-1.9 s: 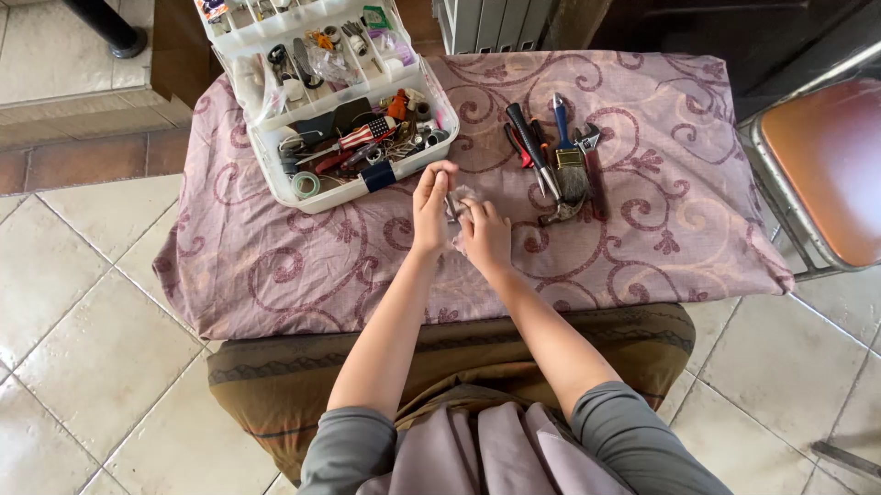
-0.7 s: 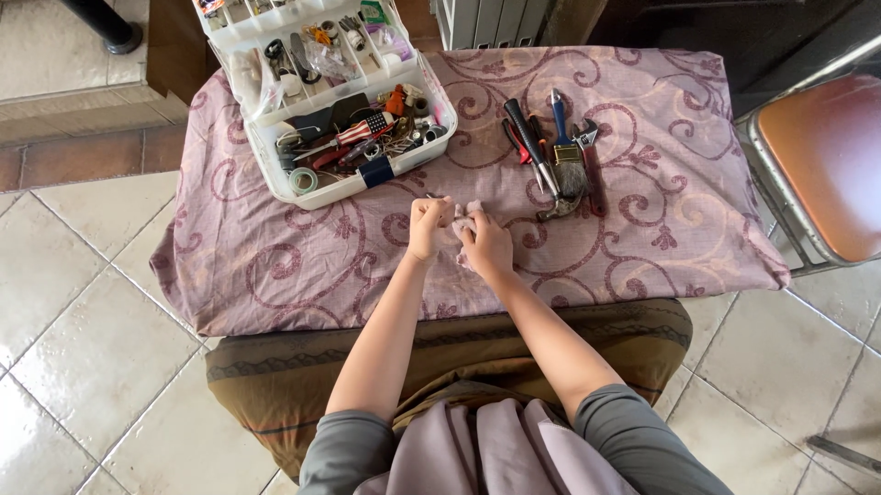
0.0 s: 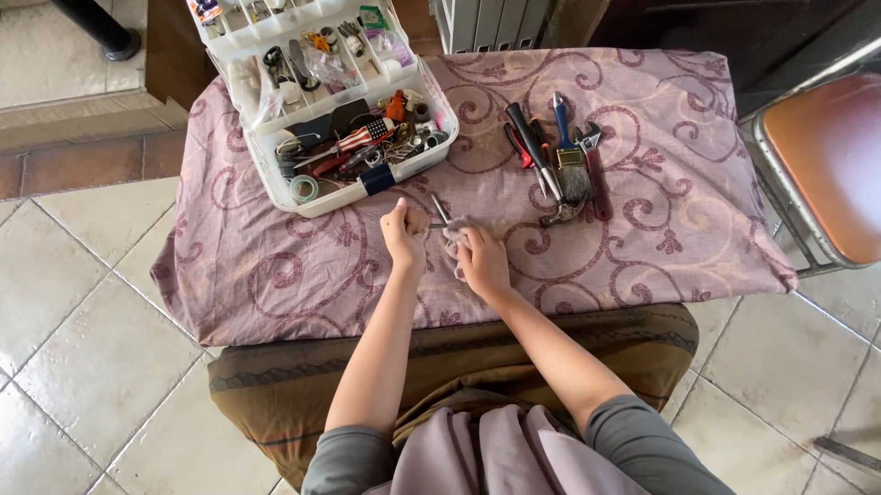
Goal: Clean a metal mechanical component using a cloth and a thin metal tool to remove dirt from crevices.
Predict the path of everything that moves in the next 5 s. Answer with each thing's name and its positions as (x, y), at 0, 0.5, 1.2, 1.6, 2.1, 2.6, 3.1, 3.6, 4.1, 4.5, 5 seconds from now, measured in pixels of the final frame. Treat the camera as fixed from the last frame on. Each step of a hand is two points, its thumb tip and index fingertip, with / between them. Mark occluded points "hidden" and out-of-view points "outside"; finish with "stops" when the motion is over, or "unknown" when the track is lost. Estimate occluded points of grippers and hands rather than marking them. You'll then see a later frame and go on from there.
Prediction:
small pink-grey cleaning cloth: (457, 239) (463, 205) (450, 205) (468, 235) (453, 210) (426, 218) (431, 211) (451, 233) (483, 204) (501, 194) (501, 206)
left hand: (400, 201)/(405, 233) (401, 200)/(406, 229) (416, 195)/(422, 225) (397, 202)/(406, 230) (386, 208)/(406, 229) (392, 204)/(411, 213) stops
right hand: (460, 243)/(463, 232) (463, 216)/(467, 209) (450, 200)/(450, 194) (467, 235)/(464, 230) (456, 212)/(457, 215) (427, 222)/(423, 218) (438, 223)/(440, 202) (459, 233)/(458, 218) (494, 198)/(502, 179) (491, 195)/(519, 165) (520, 173)/(522, 159)

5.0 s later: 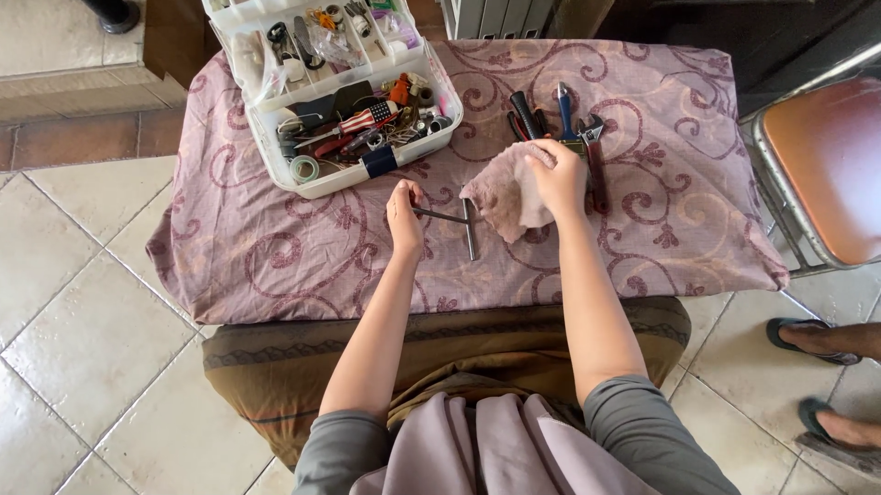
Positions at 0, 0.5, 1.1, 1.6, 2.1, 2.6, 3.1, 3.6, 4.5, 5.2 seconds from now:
metal T-handle socket wrench: (431, 213) (429, 213) (430, 211) (459, 221) (458, 224) (432, 223) (432, 210) (449, 204) (431, 188) (433, 194)
small pink-grey cleaning cloth: (507, 190) (494, 193) (476, 182) (426, 221) (424, 224) (451, 232) (439, 216) (442, 204) (449, 195) (437, 212)
left hand: (400, 183)/(418, 197) (399, 183)/(416, 196) (393, 181)/(410, 198) (409, 185)/(415, 196) (411, 190)/(415, 203) (408, 199)/(410, 215) (425, 194)/(424, 189) (441, 192)/(435, 192) (449, 176)/(449, 163) (423, 181)/(431, 168)
right hand: (528, 156)/(530, 143) (518, 182)/(522, 173) (478, 203)/(472, 186) (432, 201)/(427, 213) (431, 211)/(426, 209) (462, 225)/(462, 215) (444, 231)/(445, 212) (447, 215)/(444, 203) (452, 193)/(448, 175) (446, 208)/(445, 200)

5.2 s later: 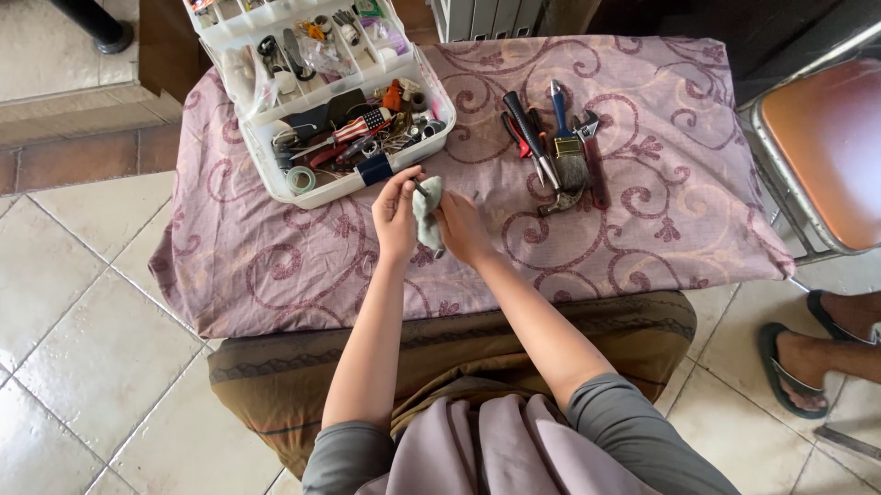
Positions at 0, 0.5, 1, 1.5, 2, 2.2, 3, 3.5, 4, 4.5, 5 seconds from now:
metal T-handle socket wrench: (423, 194) (415, 224) (448, 228) (428, 226) (412, 210) (419, 208) (434, 213) (426, 214) (428, 215) (426, 221) (428, 222)
small pink-grey cleaning cloth: (428, 212) (430, 243) (453, 218) (453, 191) (449, 220) (455, 225) (455, 195) (457, 223) (449, 205) (461, 228) (448, 197)
left hand: (411, 182)/(419, 168) (373, 196)/(387, 212) (435, 192)/(437, 215) (378, 197)/(394, 220) (359, 196)/(372, 207) (367, 189)/(383, 204) (396, 194)/(409, 206) (389, 196)/(401, 210) (395, 196)/(407, 210) (387, 204)/(401, 215) (386, 207)/(400, 217)
right hand: (437, 208)/(435, 200) (434, 237)/(427, 222) (461, 218)/(463, 202) (456, 195)/(460, 192) (455, 221)/(459, 208) (460, 223)/(464, 215) (460, 202)/(463, 187) (464, 223)/(467, 213) (461, 210)/(454, 195) (469, 234)/(466, 215) (460, 205)/(452, 182)

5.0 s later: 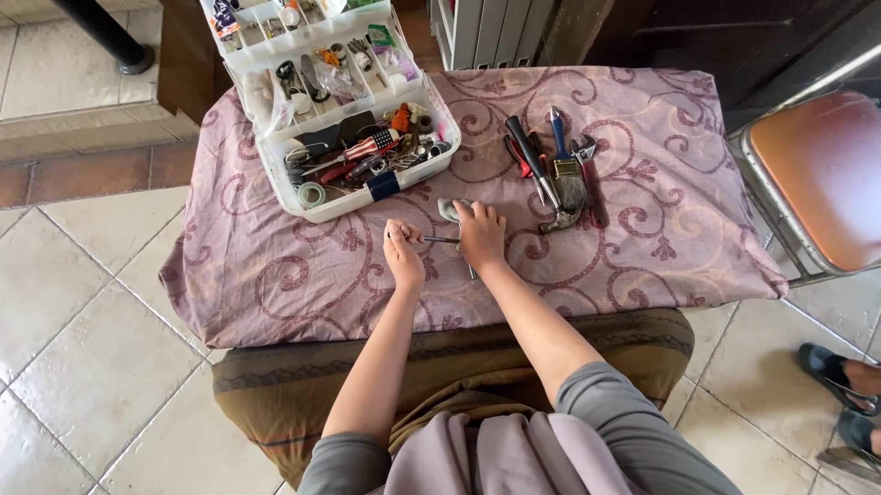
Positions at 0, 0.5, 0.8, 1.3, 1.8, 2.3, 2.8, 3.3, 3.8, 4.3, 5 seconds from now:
metal T-handle socket wrench: (432, 239) (433, 239) (423, 235) (454, 236) (438, 221) (496, 198) (462, 205) (458, 214) (456, 234) stops
small pink-grey cleaning cloth: (452, 216) (458, 241) (423, 239) (416, 221) (487, 226) (525, 207) (468, 238) (451, 219) (476, 232) (481, 232) (471, 247)
left hand: (393, 223)/(406, 233) (390, 223)/(406, 232) (391, 221)/(408, 223) (403, 210)/(409, 210) (383, 212)/(395, 210) (436, 213)/(439, 203) (435, 213)/(454, 211) (435, 216)/(437, 212) (434, 216)/(428, 229) (420, 215)/(423, 234) (420, 213)/(429, 224)
right hand: (463, 224)/(456, 202) (463, 241)/(464, 224) (428, 239)/(428, 228) (425, 223)/(424, 211) (493, 214)/(496, 217) (519, 191)/(524, 192) (458, 227)/(462, 222) (456, 218)/(467, 210) (480, 217)/(489, 219) (487, 216)/(493, 221) (479, 234)/(481, 224)

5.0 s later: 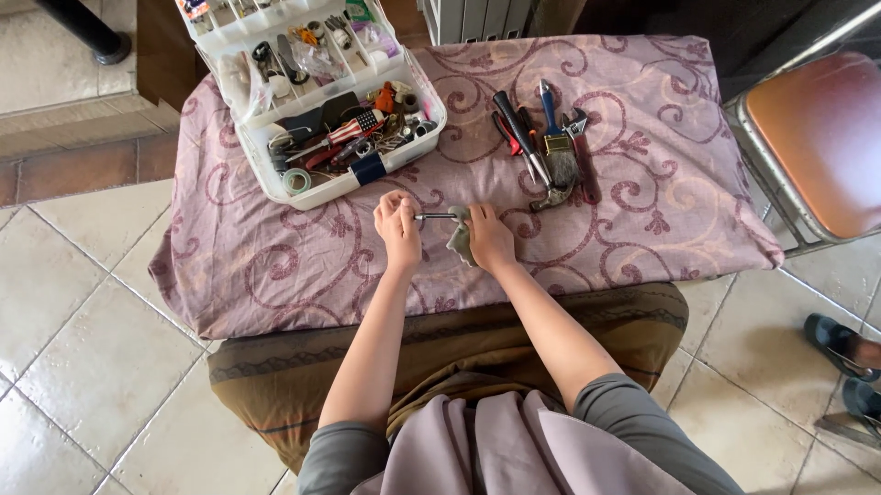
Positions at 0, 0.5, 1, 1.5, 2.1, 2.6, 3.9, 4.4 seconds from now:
small pink-grey cleaning cloth: (461, 234) (458, 229) (436, 228) (425, 223) (411, 224) (460, 221) stops
left hand: (406, 200)/(417, 212) (409, 210)/(396, 190) (402, 202)/(414, 201) (407, 202)/(416, 205) (399, 211)/(404, 201) (405, 212)/(411, 202) (392, 203)/(407, 211) (392, 194)/(406, 200)
right hand: (469, 220)/(471, 210) (464, 216)/(467, 206) (437, 211)/(440, 211) (430, 205)/(428, 199) (414, 209)/(412, 204) (470, 205)/(470, 195) (467, 204)/(469, 203) (468, 206)/(469, 203)

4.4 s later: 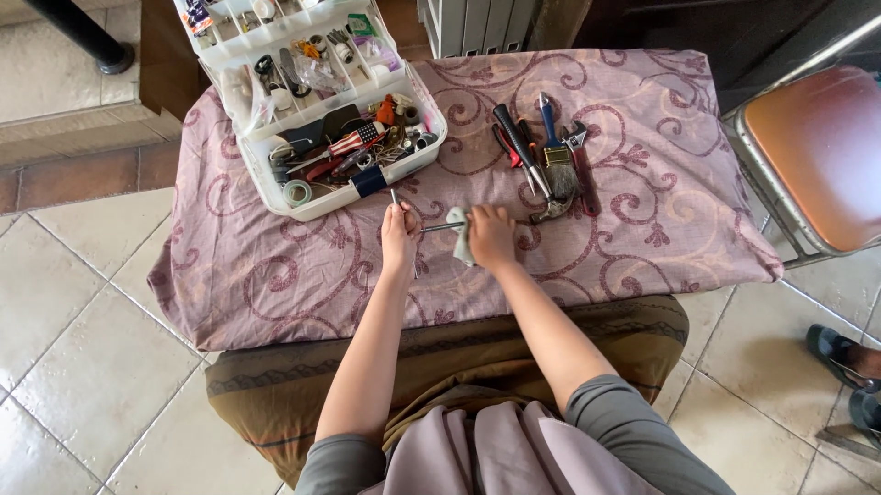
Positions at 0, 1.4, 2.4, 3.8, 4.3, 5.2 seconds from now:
metal T-handle socket wrench: (445, 227) (449, 229) (451, 231) (418, 201) (419, 218) (424, 224)
small pink-grey cleaning cloth: (461, 234) (467, 239) (471, 236) (471, 211) (441, 240) (444, 228)
left hand: (394, 204)/(408, 210) (405, 205)/(418, 200) (404, 205)/(421, 210) (422, 199)/(427, 196) (392, 177)/(400, 198) (389, 187)/(407, 212)
right hand: (469, 215)/(471, 212) (475, 220)/(476, 214) (480, 214)/(479, 213) (479, 185)/(487, 180) (444, 231)/(446, 219) (450, 225)/(455, 218)

